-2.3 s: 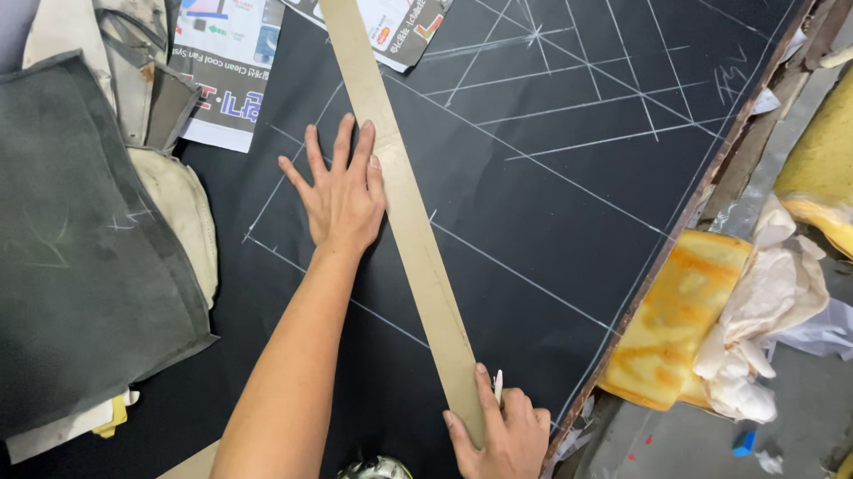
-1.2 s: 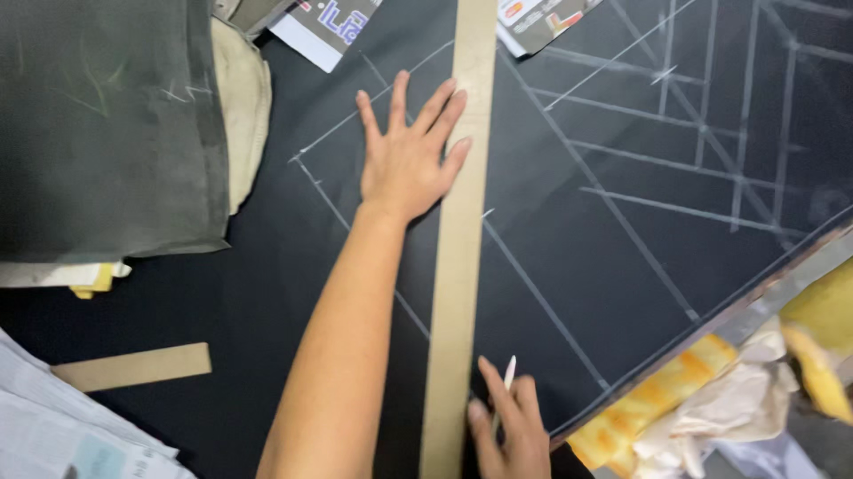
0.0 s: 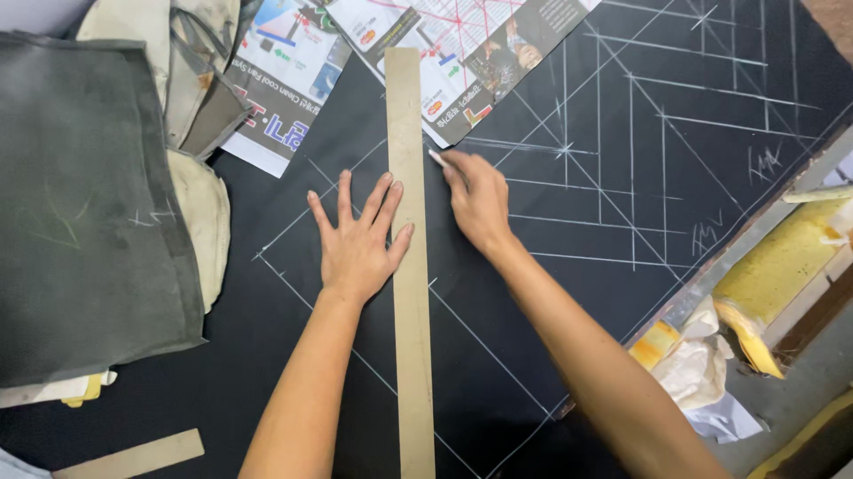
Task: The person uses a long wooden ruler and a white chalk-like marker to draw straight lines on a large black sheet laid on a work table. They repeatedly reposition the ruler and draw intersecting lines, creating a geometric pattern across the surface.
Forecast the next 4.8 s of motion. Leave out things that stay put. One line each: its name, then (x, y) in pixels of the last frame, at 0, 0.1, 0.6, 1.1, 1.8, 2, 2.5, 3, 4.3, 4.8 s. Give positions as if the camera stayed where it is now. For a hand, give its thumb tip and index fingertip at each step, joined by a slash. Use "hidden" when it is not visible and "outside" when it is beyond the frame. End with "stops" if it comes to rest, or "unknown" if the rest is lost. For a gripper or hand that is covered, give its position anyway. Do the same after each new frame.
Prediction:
long wooden ruler: (412, 309) (411, 313) (410, 324) (412, 323) (411, 328) (410, 329) (407, 314) (404, 296) (284, 367) (358, 318)
white chalk marker: (440, 160) (436, 156) (431, 159) (431, 205) (435, 298) (435, 297) (441, 350) (511, 338) (500, 336) hidden
left hand: (409, 227)/(397, 184) (408, 230)/(397, 187) (408, 240)/(396, 194) (410, 239)/(399, 194) (411, 237)/(398, 191) (410, 235)/(397, 189) (380, 220)/(379, 187) (420, 393)/(376, 373) (386, 403)/(388, 398) (396, 318)/(396, 311)
right hand: (448, 169)/(445, 155) (444, 164)/(442, 152) (442, 169)/(439, 160) (448, 216)/(437, 205) (451, 309)/(438, 298) (452, 306)/(439, 294) (430, 387)/(426, 368) (503, 351)/(491, 337) (492, 368)/(464, 332) (521, 333)/(478, 276)

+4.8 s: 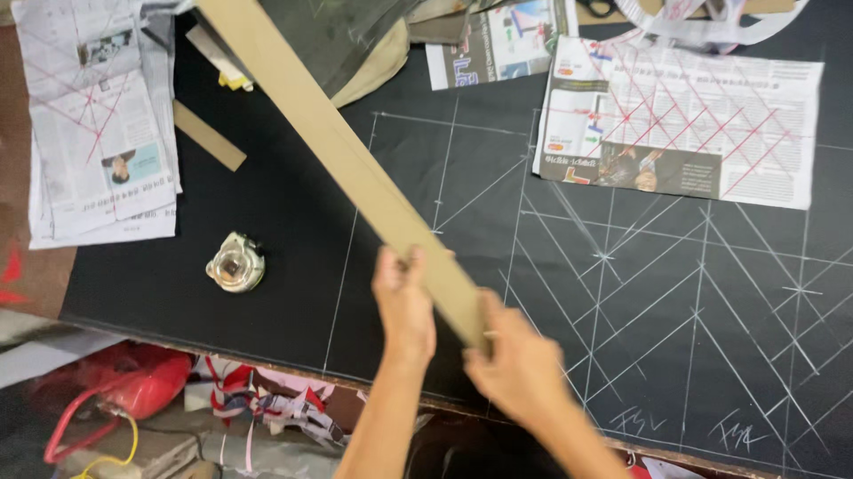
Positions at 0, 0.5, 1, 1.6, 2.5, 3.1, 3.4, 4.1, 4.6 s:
long wooden ruler: (400, 226) (466, 285) (461, 285) (459, 287) (439, 285) stops
left hand: (418, 251)/(422, 248) (417, 254)/(401, 238) (400, 214)/(375, 181) (399, 218)/(376, 184) (386, 221)/(364, 191) stops
right hand: (470, 355)/(488, 292) (549, 407)/(559, 353) (550, 444)/(565, 385) (550, 443)/(560, 389) (504, 405)/(517, 364) (505, 409)/(517, 368) (504, 412)/(516, 368) (504, 414)/(516, 371) (500, 417)/(513, 375)

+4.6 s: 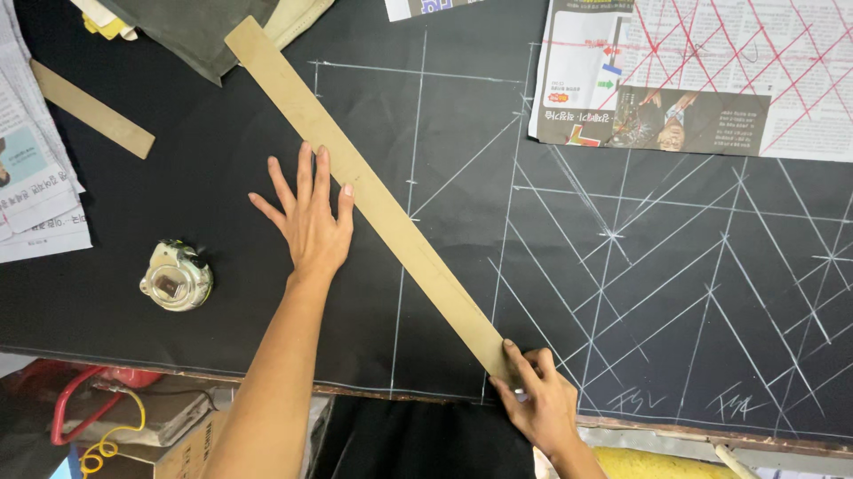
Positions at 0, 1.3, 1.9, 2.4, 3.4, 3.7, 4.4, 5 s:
white chalk marker: (520, 392) (519, 397) (520, 396) (521, 398) (533, 383) (498, 288) (430, 230) (366, 144)
left hand: (349, 189)/(322, 149) (346, 194)/(319, 152) (352, 191)/(325, 153) (353, 190)/(324, 150) (372, 199)/(323, 150) (387, 236)/(324, 149) (395, 235)/(334, 152) (397, 239)/(339, 155)
right hand: (493, 381)/(506, 341) (493, 386)/(505, 345) (493, 386)/(505, 344) (492, 386)/(507, 345) (504, 380)/(518, 344) (496, 300)/(487, 275) (441, 235)/(434, 224) (380, 151)/(370, 143)

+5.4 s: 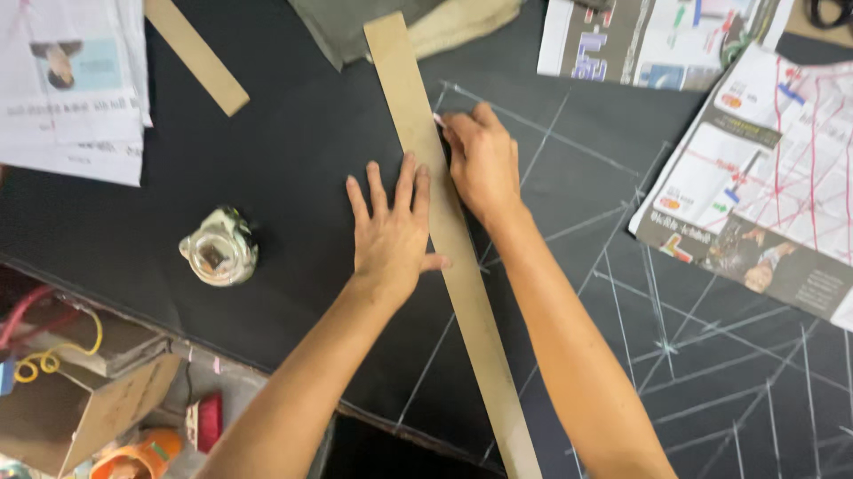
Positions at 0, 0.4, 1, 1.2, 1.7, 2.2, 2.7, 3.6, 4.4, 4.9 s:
long wooden ruler: (469, 301) (473, 305) (476, 305) (476, 298) (473, 265) (510, 303) (631, 311) (619, 297) (585, 304) (517, 333)
white chalk marker: (439, 121) (480, 245) (517, 260) (552, 330) (551, 357) (561, 383) (664, 392) (655, 387) (639, 390) (583, 404)
left hand: (445, 266)/(421, 166) (447, 265)/(421, 163) (447, 256)/(421, 156) (449, 252)/(427, 157) (429, 248)/(417, 205) (418, 251)/(411, 211) (425, 278)/(405, 229) (408, 323)/(386, 283) (406, 319)/(384, 278) (410, 285)/(393, 249)
right hand: (453, 132)/(445, 122) (495, 259)/(484, 247) (526, 281)/(525, 258) (538, 363)/(526, 332) (490, 376)/(528, 367) (543, 378)/(545, 374) (646, 379)/(653, 378) (637, 377)/(640, 375) (619, 382)/(624, 380) (561, 404)/(565, 401)

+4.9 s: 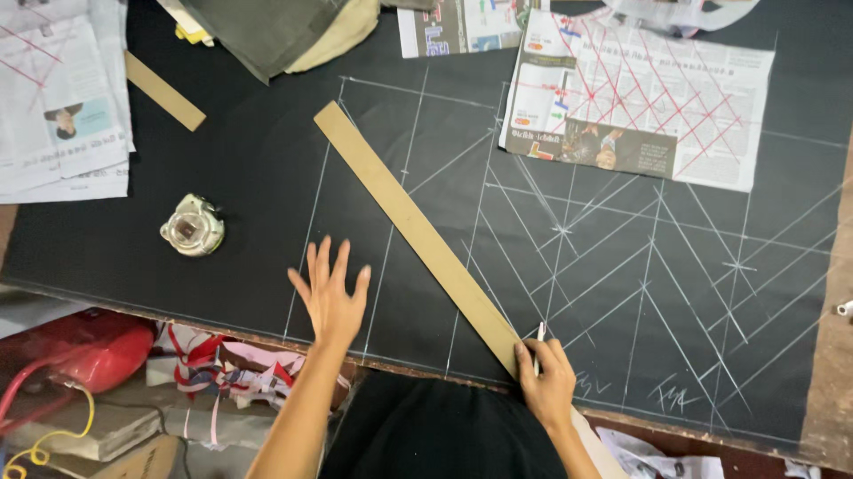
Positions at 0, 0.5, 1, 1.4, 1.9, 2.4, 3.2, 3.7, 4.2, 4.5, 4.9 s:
long wooden ruler: (469, 295) (452, 295) (455, 296) (454, 296) (447, 295) (444, 295) (440, 296) (436, 291) stops
white chalk marker: (540, 341) (524, 342) (529, 342) (496, 315) (492, 316) (490, 318) (509, 309) (454, 268) (466, 285) stops
left hand: (366, 272)/(346, 245) (377, 222)/(354, 185) (390, 224)/(371, 182) (391, 225)/(373, 184) (386, 225)/(371, 184) (385, 227)/(370, 185) (358, 186)/(349, 163) (350, 140)/(341, 117) (341, 156)/(332, 123) (339, 156)/(331, 124) (340, 156)/(344, 126)
right hand: (521, 346)/(526, 345) (505, 348)/(510, 344) (495, 356)/(516, 337) (460, 341)/(483, 308) (456, 346)/(476, 313) (454, 349)/(475, 314) (485, 329)/(489, 307) (448, 291)/(441, 266) (433, 319)/(453, 283) stops

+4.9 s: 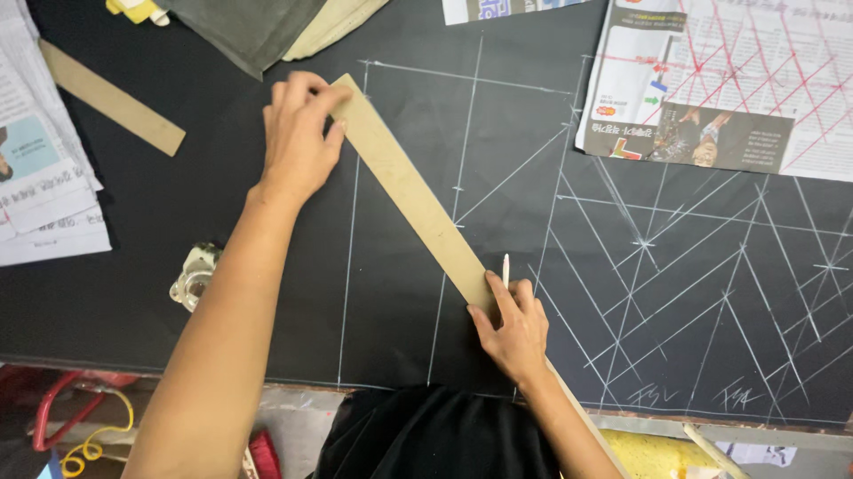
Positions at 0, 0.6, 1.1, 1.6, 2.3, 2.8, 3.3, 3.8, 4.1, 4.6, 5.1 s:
long wooden ruler: (477, 287) (474, 286) (476, 281) (481, 286) (484, 286) (489, 289) (487, 288) (483, 286) (472, 286) (548, 301) (460, 308)
white chalk marker: (505, 271) (506, 276) (441, 264) (455, 280) (393, 193) (399, 199) (458, 284) (543, 289) (522, 291) (567, 339) (481, 338)
left hand: (346, 131)/(347, 91) (363, 136)/(343, 85) (391, 173)/(371, 130) (395, 175)/(377, 133) (394, 161)/(380, 125) (393, 151)/(383, 129) (392, 145)/(373, 126) (356, 174)/(350, 155) (365, 269)/(346, 240) (381, 215)/(384, 187) (496, 145)/(522, 121)
right hand: (471, 310)/(489, 273) (470, 310)/(489, 278) (455, 284)/(448, 265) (466, 308)/(461, 284) (408, 226)/(400, 197) (413, 232)/(407, 205) (473, 305)/(467, 283) (495, 328)/(523, 308) (497, 318)/(505, 309) (540, 348)/(554, 333) (451, 333)/(473, 325)

